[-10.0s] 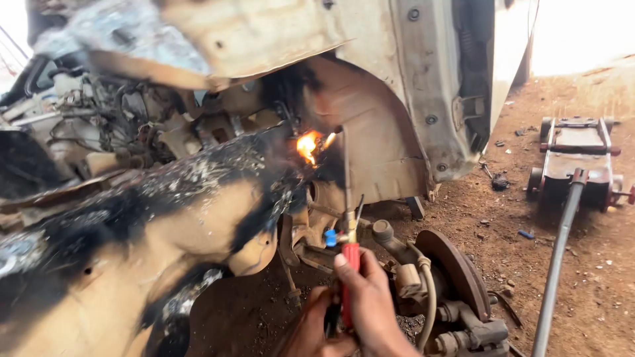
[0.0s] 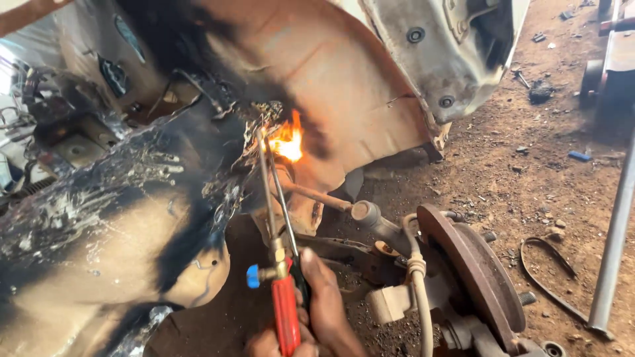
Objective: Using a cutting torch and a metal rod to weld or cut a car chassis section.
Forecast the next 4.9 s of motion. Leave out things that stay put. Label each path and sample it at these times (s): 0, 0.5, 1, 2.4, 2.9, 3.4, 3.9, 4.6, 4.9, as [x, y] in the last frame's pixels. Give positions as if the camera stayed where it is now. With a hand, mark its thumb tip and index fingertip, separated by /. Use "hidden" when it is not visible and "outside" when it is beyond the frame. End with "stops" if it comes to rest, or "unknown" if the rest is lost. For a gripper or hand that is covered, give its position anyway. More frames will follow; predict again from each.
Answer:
gas torch with red handle: hidden [275, 283] [270, 282] hidden [284, 276] [273, 278] [270, 284] [291, 289] [289, 286]
metal rod with dark handle (screwdriver): [290, 226] [299, 230] [285, 244] [291, 231] [296, 223] [291, 220] [273, 244] [280, 246] [280, 244]
right hand: [312, 249]/[293, 269] [314, 248]/[295, 261] [305, 262]/[292, 282] [307, 256]/[295, 267] [302, 259]/[291, 268] [300, 250]/[290, 260] [291, 274]/[277, 282] [280, 276]/[271, 273] [285, 273]/[276, 270]

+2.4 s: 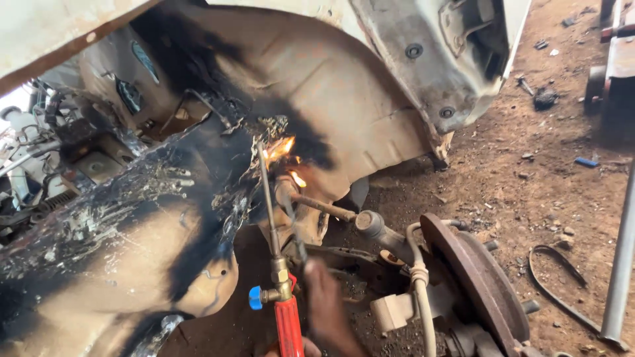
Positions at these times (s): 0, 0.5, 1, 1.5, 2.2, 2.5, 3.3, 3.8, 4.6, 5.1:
gas torch with red handle: hidden [291, 280] [280, 282] [277, 289] [297, 294] [295, 291] [280, 290] [281, 287] [279, 292] [277, 287]
metal rod with dark handle (screwdriver): [297, 236] [302, 227] [296, 225] [279, 249] [287, 251] [287, 249] [296, 238] [286, 248] [287, 255] [290, 246]
right hand: [314, 261]/[301, 272] [308, 264]/[298, 273] [306, 254]/[296, 265] [298, 279]/[284, 286] [287, 281]/[278, 278] [291, 277]/[283, 275] [306, 269]/[295, 277] [303, 279]/[292, 287] [302, 286]/[292, 293] [306, 272]/[298, 283]

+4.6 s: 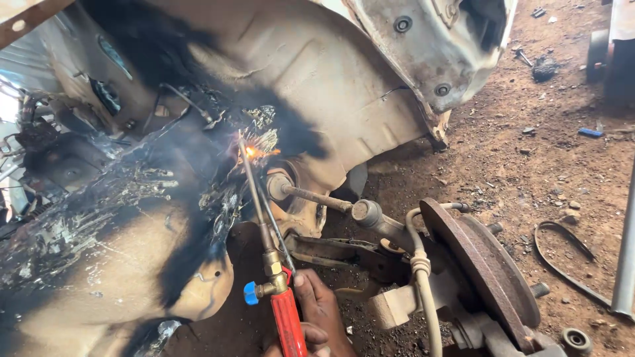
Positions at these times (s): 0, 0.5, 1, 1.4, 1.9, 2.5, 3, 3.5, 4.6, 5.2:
gas torch with red handle: [279, 283] [277, 278] [277, 282] [274, 286] [273, 284] [282, 261] [278, 260] stops
metal rod with dark handle (screwdriver): [283, 246] [286, 237] [286, 247] [288, 247] [285, 245] [298, 216] [287, 229] [287, 225] [287, 224] [294, 214]
left hand: [322, 351]/[314, 336] [321, 347]/[315, 337] [320, 352]/[314, 344] [322, 354]/[314, 350] [314, 348]/[308, 338] [318, 328]/[316, 325] [315, 327]/[313, 324] [316, 328]/[316, 326] [314, 329]/[309, 317] [315, 331]/[312, 327]
right hand: [300, 275]/[290, 283] [303, 262]/[296, 273] [306, 268]/[297, 281] [309, 270]/[294, 287] [308, 275]/[292, 290] [310, 250]/[292, 261] [306, 258]/[287, 260] [305, 248]/[289, 254] [306, 252]/[287, 267] [311, 248]/[294, 266]

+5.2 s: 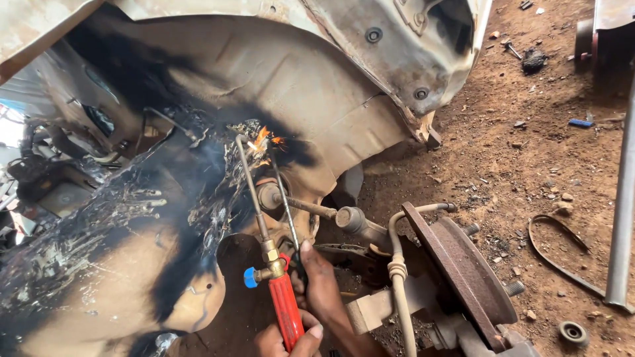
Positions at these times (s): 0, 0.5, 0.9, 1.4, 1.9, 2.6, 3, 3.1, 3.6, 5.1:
gas torch with red handle: [276, 268] [284, 266] [279, 264] [280, 266] [279, 266] [279, 265] [281, 265] [280, 267] [285, 260] [281, 253]
left hand: [316, 332]/[313, 328] [318, 333]/[317, 327] [314, 329]/[315, 325] [317, 332]/[317, 325] [317, 336]/[316, 332] [319, 328]/[317, 324] [319, 331]/[318, 326] [317, 329]/[316, 327] [322, 323]/[322, 321] [318, 316]/[319, 317]
right hand: [307, 250]/[293, 269] [307, 248]/[290, 258] [308, 243]/[293, 261] [307, 238]/[291, 258] [307, 243]/[289, 253] [304, 240]/[292, 255] [305, 245]/[292, 259] [305, 252]/[296, 261] [308, 243]/[295, 251] [307, 253]/[288, 257]

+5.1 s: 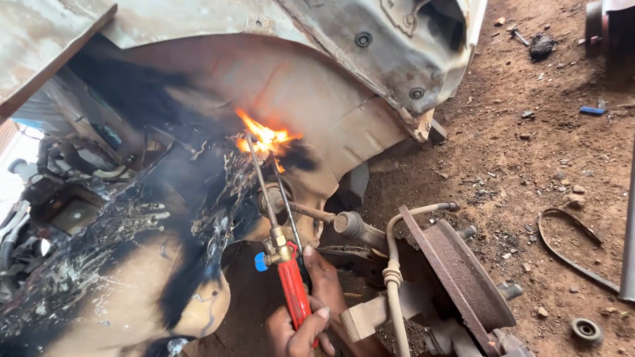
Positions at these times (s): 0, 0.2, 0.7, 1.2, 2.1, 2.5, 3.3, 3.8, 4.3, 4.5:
gas torch with red handle: [284, 253] [286, 255] [288, 253] [279, 262] [276, 257] [271, 260] [270, 272] [276, 266] [265, 271] [265, 273]
metal rod with dark handle (screwdriver): [292, 219] [293, 225] [294, 224] [285, 226] [280, 217] [276, 235] [265, 236] [286, 218] [257, 239] [264, 226]
left hand: [322, 314]/[324, 315] [323, 317]/[324, 317] [324, 312]/[325, 313] [318, 320]/[317, 318] [317, 321]/[316, 319] [315, 322]/[315, 322] [314, 332]/[313, 330] [320, 331]/[319, 330] [311, 336]/[311, 334] [314, 338]/[314, 333]
right hand: [311, 252]/[293, 256] [308, 247]/[294, 246] [309, 247]/[294, 253] [302, 248]/[289, 259] [300, 256]/[288, 273] [299, 250]/[282, 264] [294, 264]/[280, 270] [300, 244]/[286, 254] [287, 259]/[269, 264] [288, 261]/[270, 269]

